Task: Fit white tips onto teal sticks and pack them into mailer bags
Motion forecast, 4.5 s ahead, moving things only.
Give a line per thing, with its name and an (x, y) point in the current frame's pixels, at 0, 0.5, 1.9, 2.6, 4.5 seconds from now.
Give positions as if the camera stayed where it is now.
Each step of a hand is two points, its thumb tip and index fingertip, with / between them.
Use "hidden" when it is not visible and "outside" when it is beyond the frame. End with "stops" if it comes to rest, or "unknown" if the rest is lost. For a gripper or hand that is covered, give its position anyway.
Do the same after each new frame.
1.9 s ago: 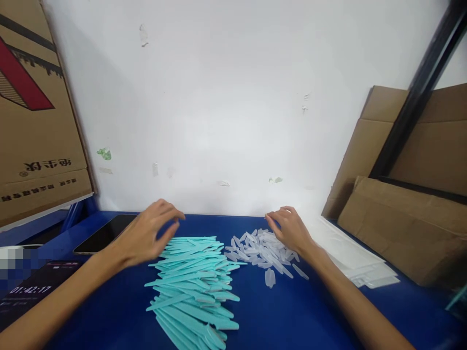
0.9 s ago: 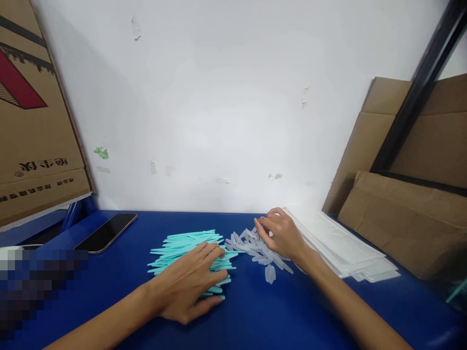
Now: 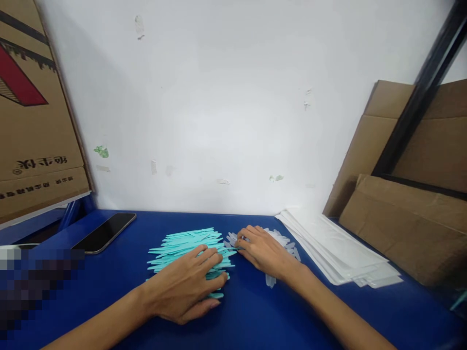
teal stick: (226, 250) (219, 237) hidden hidden hidden
teal stick: hidden hidden (188, 240) (199, 241) (185, 339)
teal stick: hidden hidden (190, 298) (190, 298) (205, 299)
translucent white tip: hidden hidden (252, 242) (230, 241) hidden
left hand: (218, 303)/(224, 282) (201, 263)/(216, 253) (175, 246)/(204, 234) (188, 243)/(210, 231) (187, 301)/(187, 312)
right hand: (240, 249)/(238, 250) (253, 230)/(251, 233) (253, 239)/(253, 245) (233, 243)/(224, 241) (285, 280)/(273, 272)

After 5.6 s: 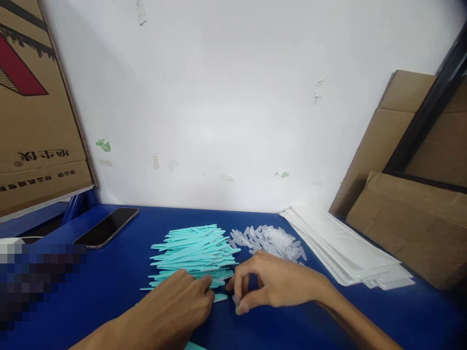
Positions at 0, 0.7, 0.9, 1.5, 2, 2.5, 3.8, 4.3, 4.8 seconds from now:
teal stick: (215, 297) (210, 269) (204, 250) (211, 252) (212, 265) (221, 338) (214, 338) stops
teal stick: hidden hidden hidden hidden hidden hidden (202, 276) (207, 262) (206, 247)
translucent white tip: (237, 302) (234, 250) (236, 242) (226, 250) (225, 265) (249, 342) (248, 347) stops
translucent white tip: hidden hidden hidden hidden hidden (265, 274) (265, 280) (240, 238) (239, 237)
left hand: (185, 303)/(198, 314) (197, 272)/(218, 272) (201, 251)/(217, 243) (213, 254)/(217, 250) (218, 266)/(216, 275) (231, 347)/(224, 340) (194, 284)/(195, 295) (205, 263)/(207, 274) (208, 248)/(211, 258)
right hand: (237, 321)/(238, 311) (236, 249)/(235, 254) (239, 242)/(236, 245) (233, 254)/(227, 253) (229, 265)/(220, 266) (242, 243)/(248, 267) (269, 288)/(268, 282) (245, 243)/(236, 237) (243, 236)/(248, 237)

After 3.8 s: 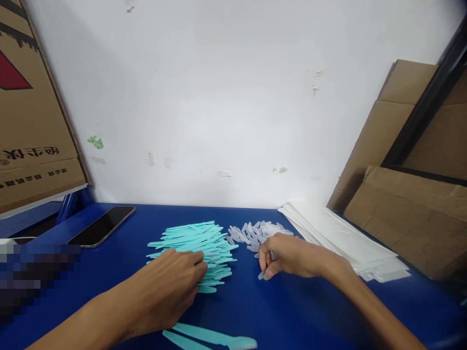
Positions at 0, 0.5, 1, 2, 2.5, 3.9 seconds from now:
teal stick: (198, 273) (203, 259) (202, 245) (210, 251) (219, 310) (207, 320)
translucent white tip: (262, 275) (237, 234) (235, 234) (227, 250) (244, 317) (235, 326)
left hand: (191, 282)/(192, 292) (201, 261)/(204, 271) (204, 246)/(207, 255) (211, 251)/(205, 272) (217, 313)/(219, 324) (187, 258)/(207, 257)
right hand: (266, 283)/(265, 278) (242, 239)/(233, 233) (239, 232)/(244, 234) (228, 254)/(241, 254) (241, 227)/(247, 254) (248, 246)/(247, 247)

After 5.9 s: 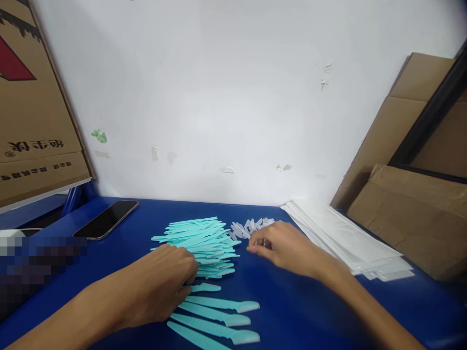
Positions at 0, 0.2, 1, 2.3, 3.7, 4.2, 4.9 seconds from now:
pile of teal sticks: (197, 246) (197, 246) (197, 246) (197, 246) (197, 241) (195, 235) (195, 233)
teal stick: (197, 287) (199, 284) (201, 242) (213, 240) (227, 296) stops
translucent white tip: hidden (269, 243) (249, 219) (236, 233) (257, 296) stops
translucent white tip: hidden hidden hidden hidden (257, 245) (254, 246) (248, 252)
left hand: (184, 282)/(177, 289) (184, 281)/(182, 292) (199, 246)/(210, 248) (212, 240)/(214, 245) (210, 270)/(220, 230) (207, 262)/(218, 222) (201, 260)/(200, 264)
right hand: (252, 249)/(252, 256) (268, 245)/(266, 246) (251, 217)/(246, 219) (241, 232)/(244, 235) (254, 230)/(255, 238) (256, 246)/(256, 246) (252, 250)/(253, 256)

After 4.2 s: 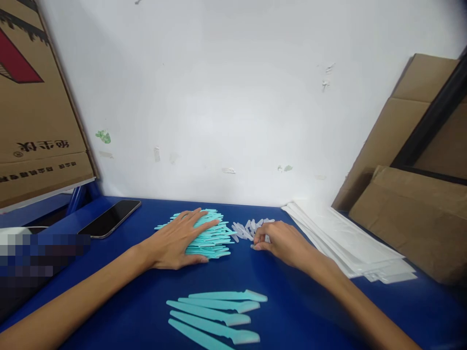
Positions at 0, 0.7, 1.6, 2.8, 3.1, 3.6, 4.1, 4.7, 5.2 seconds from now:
teal stick: hidden (209, 251) (208, 249) (214, 237) (216, 248) (222, 275) (227, 282) stops
translucent white tip: (254, 246) (248, 252) (244, 243) (239, 234) (233, 243) (246, 269) (254, 281) stops
translucent white tip: hidden hidden hidden hidden hidden hidden hidden (254, 243) (249, 230)
left hand: (207, 261)/(218, 222) (201, 260)/(201, 264) (193, 255)/(195, 262) (202, 241)/(203, 246) (209, 249)/(215, 251) (209, 259)/(206, 269) (191, 256)/(191, 261) (188, 253)/(186, 263) (193, 248)/(195, 255)
right hand: (257, 246)/(256, 246) (252, 250)/(253, 256) (248, 242)/(244, 243) (246, 238)/(238, 235) (238, 248)/(228, 246) (241, 272)/(242, 274) (259, 235)/(256, 239) (258, 240)/(260, 246) (253, 231)/(251, 230)

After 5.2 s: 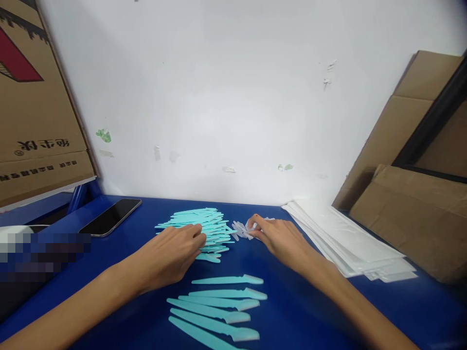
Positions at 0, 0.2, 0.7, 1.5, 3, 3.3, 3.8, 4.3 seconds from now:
teal stick: (204, 243) (207, 236) (217, 240) (218, 239) (219, 270) stops
teal stick: hidden hidden hidden (202, 260) (202, 260) (201, 260) (202, 248) (204, 232)
translucent white tip: (250, 228) (240, 233) (236, 239) (235, 235) (244, 266) stops
translucent white tip: hidden hidden hidden hidden hidden (257, 225) (246, 228) (238, 231)
left hand: (193, 247)/(195, 253) (200, 239)/(201, 246) (210, 243)/(219, 241) (212, 241)/(222, 236) (196, 255)/(199, 259) (192, 260)/(193, 264) (201, 251)/(200, 257) (204, 233)/(207, 234)
right hand: (253, 230)/(251, 229) (243, 235)/(240, 233) (238, 242)/(238, 237) (240, 239)/(238, 234) (244, 238)/(248, 247) (257, 221)/(257, 225) (253, 230)/(252, 235) (242, 233)/(238, 229)

